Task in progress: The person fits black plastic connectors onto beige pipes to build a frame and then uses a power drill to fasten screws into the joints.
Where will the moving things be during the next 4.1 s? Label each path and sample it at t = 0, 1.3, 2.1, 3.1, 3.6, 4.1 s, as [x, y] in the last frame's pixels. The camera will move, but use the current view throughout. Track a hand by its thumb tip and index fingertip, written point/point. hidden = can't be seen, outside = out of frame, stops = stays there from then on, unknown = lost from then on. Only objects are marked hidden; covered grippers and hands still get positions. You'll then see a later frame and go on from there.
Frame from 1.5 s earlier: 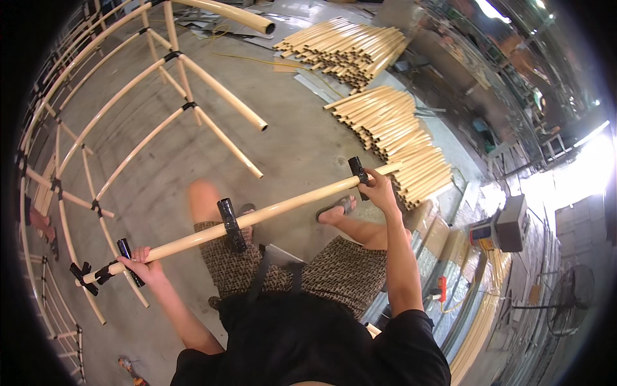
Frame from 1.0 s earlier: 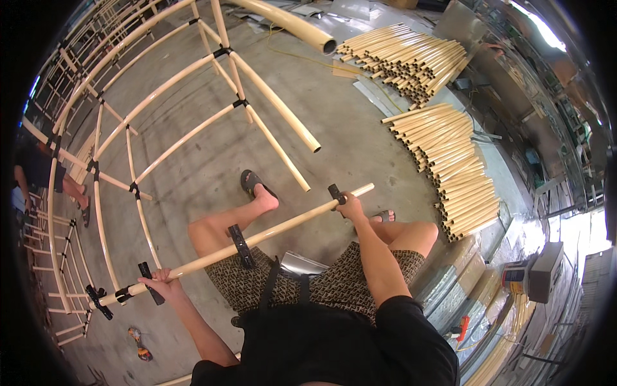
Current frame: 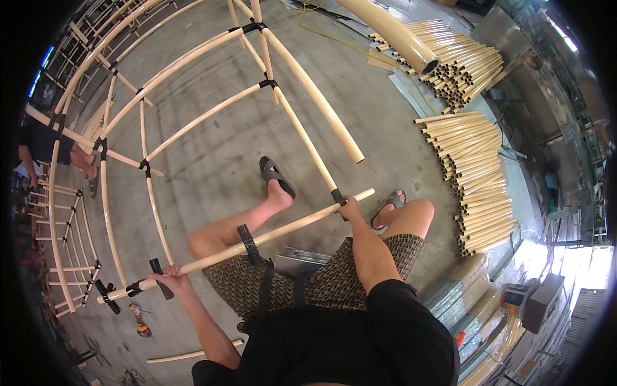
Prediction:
long beige pipe with black connectors: [239, 249] [204, 255] [185, 197] [305, 123] [335, 104] [418, 85]
black corner pipe connector: [106, 296] [87, 306] hidden hidden hidden hidden
black straight pipe connector: [133, 289] [126, 289] [129, 191] [276, 70] [342, 52] [425, 48]
left hand: [148, 276]/[166, 275] [145, 273]/[163, 269] [138, 200]/[160, 200] [408, 126]/[384, 125] [449, 120]/[428, 116] [470, 112]/[477, 97]
right hand: [336, 211]/[342, 198] [247, 225]/[258, 221] [282, 186]/[290, 195] [338, 172]/[335, 180] [348, 170]/[343, 176] [351, 170]/[346, 171]

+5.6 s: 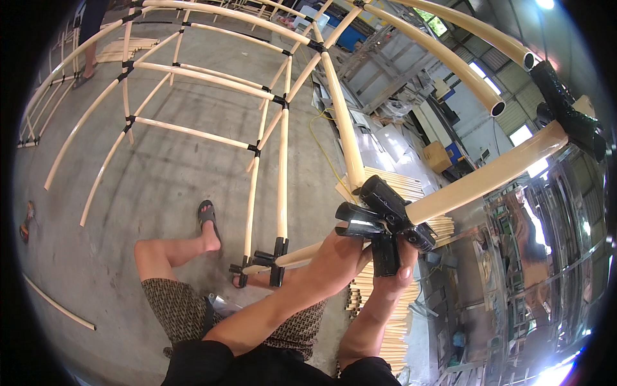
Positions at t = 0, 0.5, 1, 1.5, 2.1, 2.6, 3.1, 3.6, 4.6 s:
long beige pipe with black connectors: [381, 230] [380, 232] [379, 233] [379, 231] [374, 235] [387, 236] [388, 237] [376, 232] [359, 231]
black corner pipe connector: [571, 114] [569, 111] [573, 118] [573, 113] [567, 111] [566, 108] [564, 105] [563, 103] [553, 93]
black straight pipe connector: [397, 212] [394, 219] [394, 223] [385, 220] [388, 223] [410, 220] [408, 221] [372, 229] [357, 230]
left hand: [376, 250]/[374, 229] [372, 252]/[372, 236] [367, 254]/[359, 190] [362, 244]/[371, 188] [360, 255]/[353, 184] [386, 253]/[354, 191] [381, 253]/[354, 192] [351, 251]/[351, 245] [332, 249]/[326, 229]
right hand: [405, 271]/[401, 208] [410, 281]/[394, 206] [410, 287]/[400, 213] [404, 290]/[372, 197] [398, 292]/[394, 213] [431, 306]/[416, 234] [429, 301]/[410, 230] [361, 295]/[373, 202] [329, 292]/[362, 208]

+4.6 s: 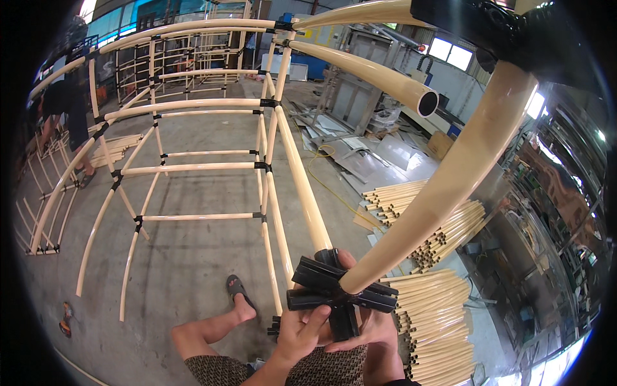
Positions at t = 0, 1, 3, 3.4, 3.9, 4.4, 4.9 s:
long beige pipe with black connectors: [347, 286] [352, 269] [355, 258] [354, 267] [367, 272] [361, 279] [358, 284]
black corner pipe connector: [501, 29] [452, 114] [405, 120] [408, 125] [422, 135] [450, 145] [440, 125]
black straight pipe connector: [344, 286] [347, 270] [354, 270] [372, 251] [401, 229] [409, 215] [416, 218]
left hand: [327, 309]/[319, 289] [335, 298]/[318, 250] [313, 250]/[333, 224] [339, 222]/[362, 193] [359, 147]/[409, 77] [399, 126]/[446, 91] [404, 125]/[449, 85]
right hand: [325, 352]/[338, 267] [334, 342]/[340, 251] [372, 279]/[388, 269] [383, 272]/[391, 249] [415, 251]/[425, 214] [417, 234]/[438, 205] [418, 232]/[442, 205]

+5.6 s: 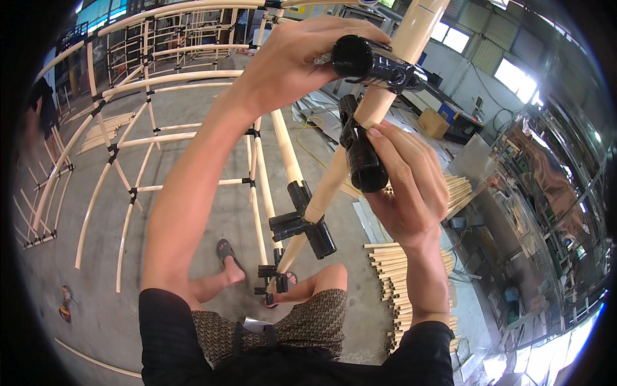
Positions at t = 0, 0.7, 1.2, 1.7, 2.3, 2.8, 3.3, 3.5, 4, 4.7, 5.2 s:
long beige pipe with black connectors: [322, 198] [329, 197] [325, 202] [332, 203] [341, 210] [340, 213] [334, 214] [331, 216] [334, 218] [339, 220] [343, 217]
black corner pipe connector: [378, 66] [379, 64] [371, 60] [368, 65] [377, 112] [376, 108] [372, 90] [368, 87] [375, 83] [389, 82] [400, 60]
black straight pipe connector: [360, 147] [359, 145] [354, 150] [357, 147] [352, 163] [336, 177] [327, 185] [325, 184] [324, 187] stops
left hand: [357, 68]/[384, 43] [350, 63]/[386, 33] [350, 56]/[376, 29] [322, 59]/[369, 28] [327, 137]/[368, 91] [327, 118]/[363, 82] [329, 93]/[352, 53] [324, 92]/[345, 52] [339, 90]/[362, 51] [345, 88]/[379, 53] [354, 56]/[389, 24]
right hand: [368, 166]/[377, 132] [366, 165]/[376, 134] [365, 170]/[376, 135] [364, 172]/[375, 133] [358, 182]/[372, 142] [350, 187]/[359, 156] [341, 196]/[348, 163] stops

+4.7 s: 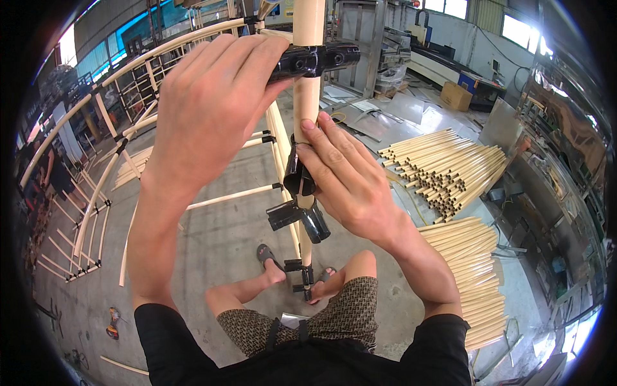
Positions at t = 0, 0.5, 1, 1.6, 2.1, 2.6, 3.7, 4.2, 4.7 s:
long beige pipe with black connectors: [306, 198] [309, 194] [302, 194] [299, 194] [303, 193] [308, 190] [307, 186] [308, 184] [298, 185]
black corner pipe connector: [308, 61] [312, 38] [304, 24] [299, 8] [315, 12] outside outside outside hidden
left hand: [277, 81]/[284, 42] [276, 52]/[284, 14] [283, 38]/outside [280, 23]/outside [304, 19]/outside [309, 2]/outside outside outside outside

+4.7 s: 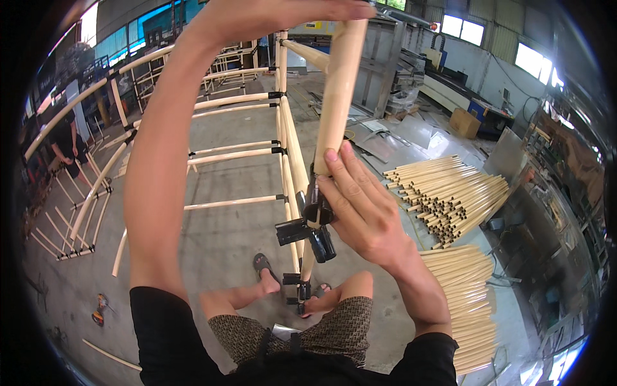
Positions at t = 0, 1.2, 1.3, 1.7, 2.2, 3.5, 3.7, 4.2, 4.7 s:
long beige pipe with black connectors: [318, 207] [317, 188] [322, 186] [324, 188] [322, 191] [334, 197] [329, 192] [327, 185] [331, 191]
black corner pipe connector: hidden outside [437, 3] outside outside [434, 2] outside outside outside
black straight pipe connector: [317, 200] [354, 115] [356, 118] [354, 118] [359, 118] [396, 120] [395, 106] [384, 73] [389, 77]
left hand: [360, 19]/outside [364, 25]/[379, 4] [369, 26]/[386, 7] [401, 13]/[407, 0] [377, 28]/[393, 10] [366, 12]/outside [358, 15]/outside [354, 29]/[373, 11] [372, 22]/[392, 5]
right hand: [334, 205]/[328, 176] [369, 133]/[362, 95] [369, 134]/[362, 96] [367, 133]/[358, 95] [373, 135]/[363, 96] [389, 126]/[396, 88] [395, 115]/[402, 73] [389, 95]/[394, 47] [396, 95]/[397, 54]

